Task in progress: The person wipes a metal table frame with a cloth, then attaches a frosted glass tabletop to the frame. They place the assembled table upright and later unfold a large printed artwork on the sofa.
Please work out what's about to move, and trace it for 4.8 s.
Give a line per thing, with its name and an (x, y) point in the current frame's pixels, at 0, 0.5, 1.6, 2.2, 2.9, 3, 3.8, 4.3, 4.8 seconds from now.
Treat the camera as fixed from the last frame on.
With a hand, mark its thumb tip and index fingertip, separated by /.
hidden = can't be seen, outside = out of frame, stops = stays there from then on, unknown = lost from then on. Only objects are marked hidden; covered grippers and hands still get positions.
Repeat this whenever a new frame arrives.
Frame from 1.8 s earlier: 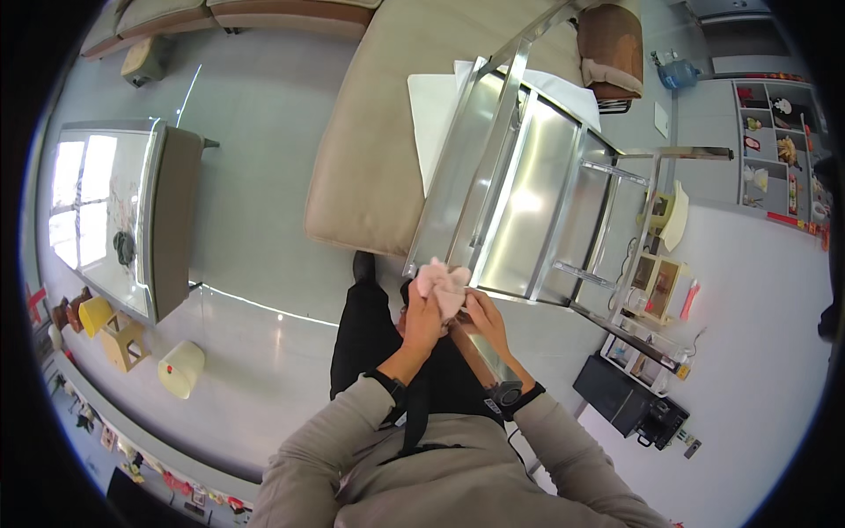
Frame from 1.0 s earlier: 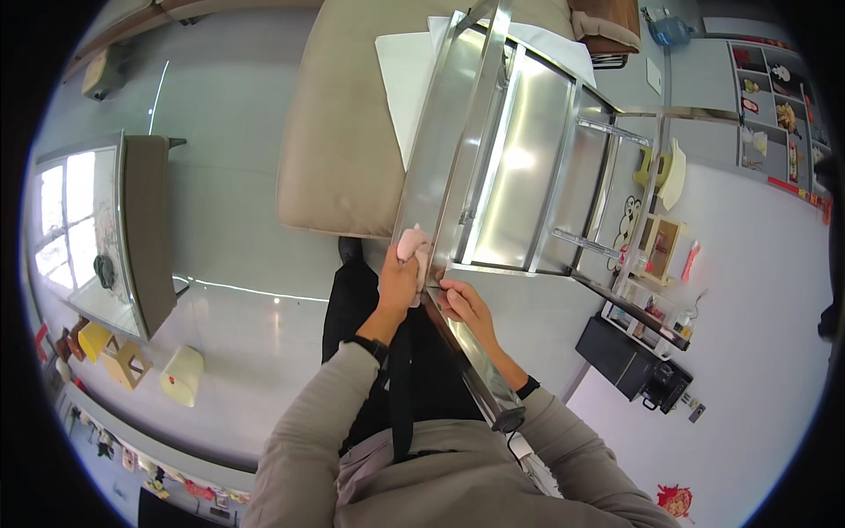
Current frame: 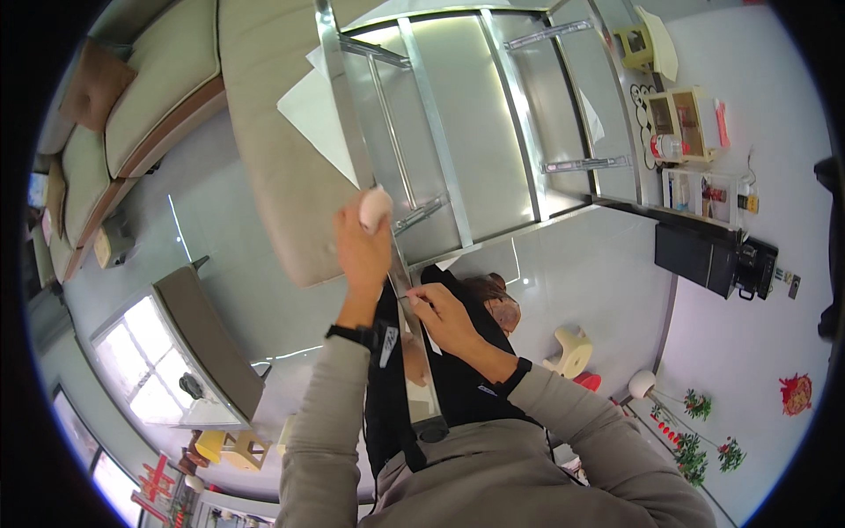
pink cloth: (375, 209) (361, 227) (346, 160) (322, 28) (328, 89) (319, 47) (344, 139) (319, 220) (432, 268)
left hand: (387, 221)/(366, 196) (381, 230)/(354, 221) (361, 148)/(334, 150) (334, 11)/(309, 17) (345, 68)/(317, 73) (338, 29)/(321, 38) (359, 138)/(335, 137) (319, 196)/(332, 190) (361, 261)/(351, 249)
right hand: (414, 302)/(413, 294) (411, 303)/(410, 294) (413, 305)/(409, 301) (416, 301)/(410, 301) (413, 300)/(407, 301) (413, 301)/(407, 301) (413, 297)/(406, 298) (428, 257)/(432, 226) (443, 275)/(443, 254)

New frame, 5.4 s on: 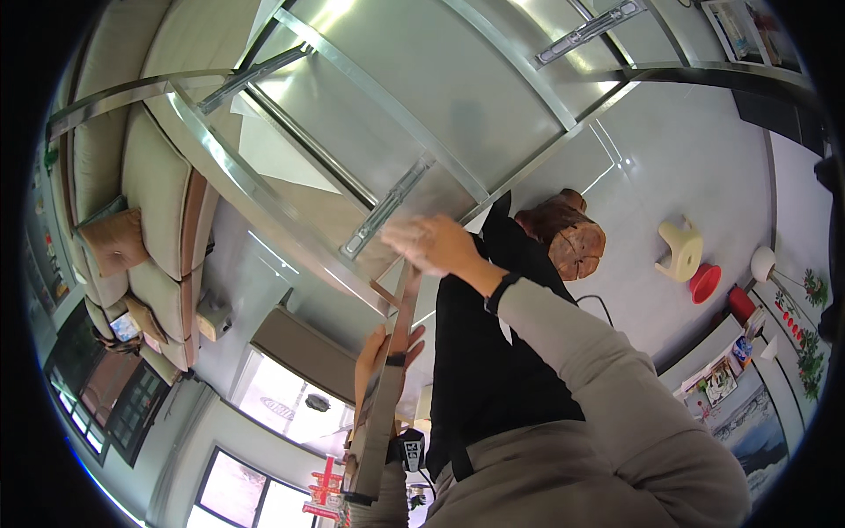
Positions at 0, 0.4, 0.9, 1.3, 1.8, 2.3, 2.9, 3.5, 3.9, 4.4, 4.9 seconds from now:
pink cloth: (404, 238) (417, 232) (478, 179) (416, 222) (423, 205) (498, 130) (459, 106) (365, 4) (316, 6) outside (473, 118)
left hand: (377, 328)/(398, 316) (380, 328)/(405, 318) (378, 330)/(403, 319) (380, 329)/(405, 320) (381, 326)/(403, 318) (377, 329)/(400, 319) (386, 337)/(405, 324) (414, 360)/(429, 336) (407, 373)/(432, 334) (424, 343)/(433, 309) (426, 328)/(430, 297)
right hand: (412, 254)/(404, 240) (445, 258)/(437, 240) (506, 195)/(507, 180) (421, 231)/(411, 223) (454, 215)/(448, 203) (511, 146)/(510, 127) (464, 123)/(461, 102) (373, 1)/outside (315, 6)/(316, 6) outside (492, 129)/(472, 116)

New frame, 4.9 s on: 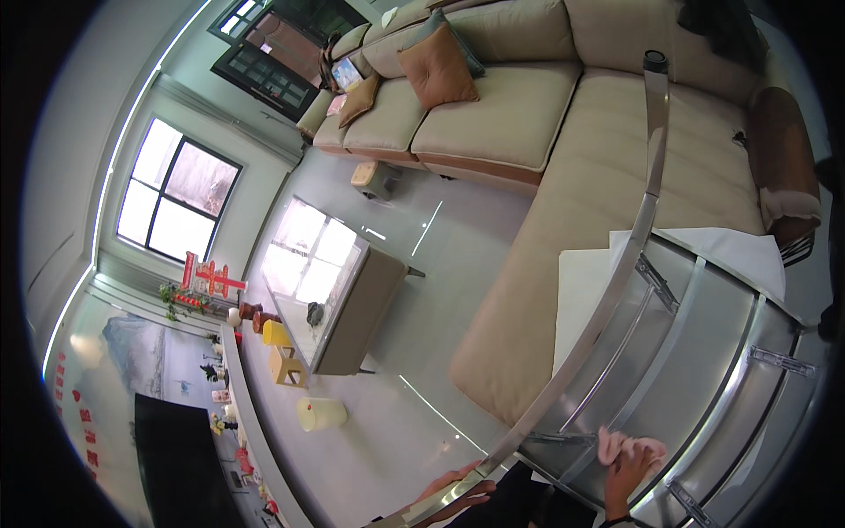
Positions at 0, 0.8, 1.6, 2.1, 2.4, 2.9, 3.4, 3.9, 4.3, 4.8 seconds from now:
pink cloth: (626, 449) (614, 468) (639, 437) (614, 477) (596, 486) (576, 525) outside outside outside (688, 411)
left hand: (458, 475)/(482, 468) (462, 471)/(477, 476) (451, 462)/(464, 470) (475, 482)/(488, 479) (531, 508)/(534, 503) (573, 518)/(583, 493) outside/(606, 512) outside outside/(604, 516) (632, 439)/(636, 410)
right hand: (618, 464)/(627, 449) (608, 475)/(624, 459) (636, 449)/(642, 439) (614, 483)/(622, 476) (601, 495)/(608, 488) (591, 527)/(584, 513) outside/(661, 513) outside outside/(618, 521) (654, 450)/(677, 428)

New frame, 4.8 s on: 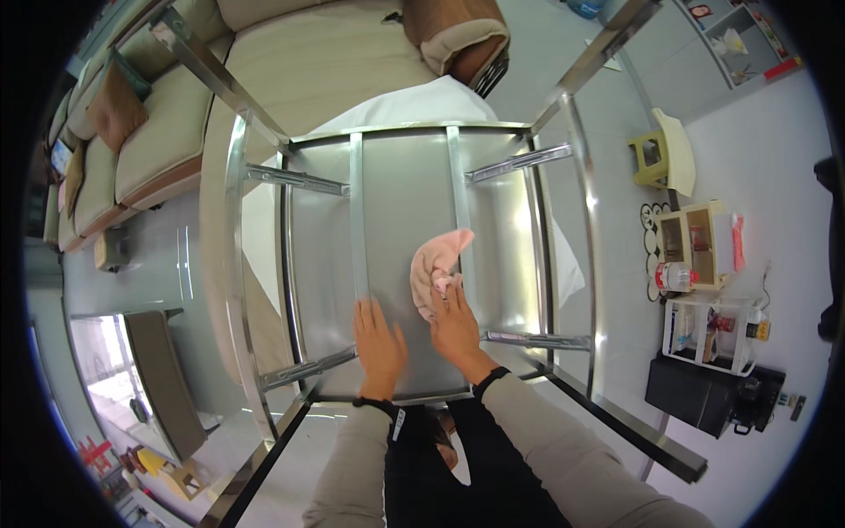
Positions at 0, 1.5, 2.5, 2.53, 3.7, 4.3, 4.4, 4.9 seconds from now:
pink cloth: (437, 268) (400, 147) (436, 295) (434, 306) (479, 357) (478, 413) (481, 433) (597, 442)
left hand: (397, 326)/(374, 300) (392, 279)/(369, 251) (384, 277)/(365, 244) (384, 277)/(365, 244) (480, 388)/(477, 368) (472, 414)/(472, 403) (472, 422)/(480, 417) (585, 452)/(578, 446)
right hand: (435, 320)/(438, 289) (388, 167)/(389, 148) (424, 332)/(430, 319) (421, 344)/(427, 331) (487, 377)/(497, 356) (483, 434)/(491, 411) (473, 462)/(485, 432) (602, 437)/(596, 424)

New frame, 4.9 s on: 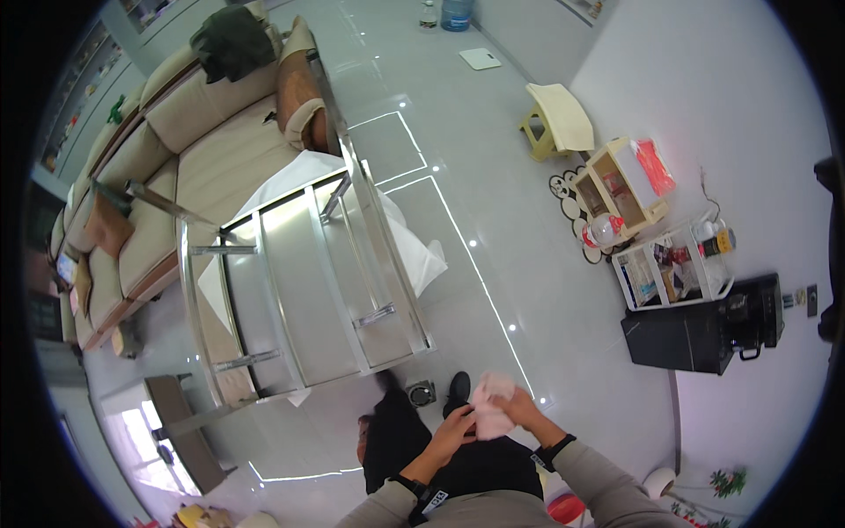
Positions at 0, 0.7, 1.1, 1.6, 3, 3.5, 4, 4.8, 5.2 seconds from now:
pink cloth: (490, 405) (501, 311) (469, 246) (355, 197) (371, 265) (359, 274) (372, 272) (375, 235) (380, 247)
left hand: (468, 414)/(473, 411) (483, 355)/(476, 356) (499, 313)/(486, 311) (472, 285)/(456, 283) (415, 274)/(396, 288) (412, 270)/(395, 284) (408, 264)/(393, 281) (411, 265)/(396, 283) (408, 267)/(396, 288)
right hand: (491, 399)/(490, 388) (505, 306)/(495, 298) (468, 235)/(467, 227) (366, 204)/(358, 187) (371, 274)/(362, 276) (364, 283)/(351, 285) (386, 286)/(372, 287) (380, 231)/(369, 236) (385, 248)/(376, 250)

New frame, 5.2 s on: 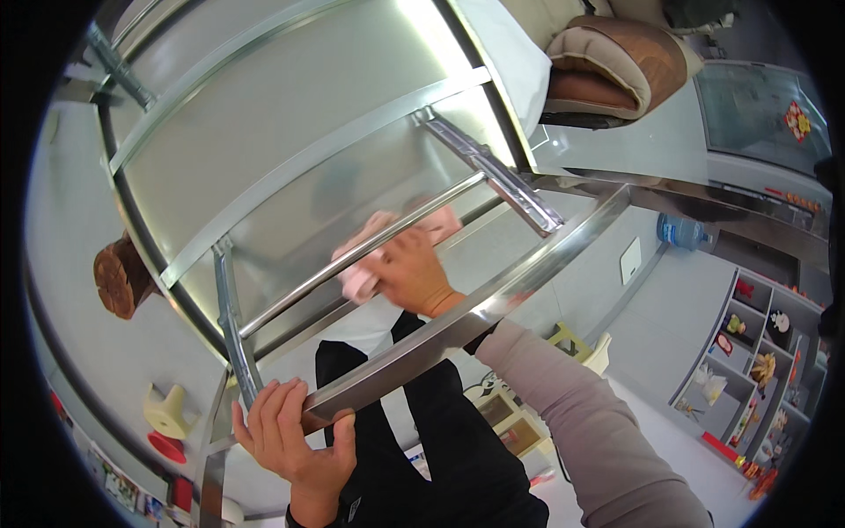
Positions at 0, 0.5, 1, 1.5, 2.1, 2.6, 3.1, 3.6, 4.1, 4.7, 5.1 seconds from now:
pink cloth: (383, 248) (409, 216) (459, 126) (448, 184) (480, 210) (296, 330) (274, 369) (281, 378) (525, 212) (495, 305) (682, 210)
left hand: (349, 409)/(298, 388) (335, 408)/(291, 387) (325, 409)/(284, 386) (330, 408)/(289, 386) (333, 407)/(289, 384) (323, 399)/(288, 377) (302, 483)/(296, 470) (291, 455)/(296, 450) (329, 441)/(334, 437) (391, 445)/(394, 436) (415, 469)/(417, 458)
right hand: (383, 256)/(375, 242) (405, 220)/(398, 203) (454, 134)/(467, 109) (446, 187)/(453, 167) (469, 217)/(471, 196) (289, 331)/(290, 318) (278, 357)/(279, 333) (293, 357)/(301, 337) (528, 199)/(529, 186) (522, 288)/(512, 267) (718, 211)/(706, 184)

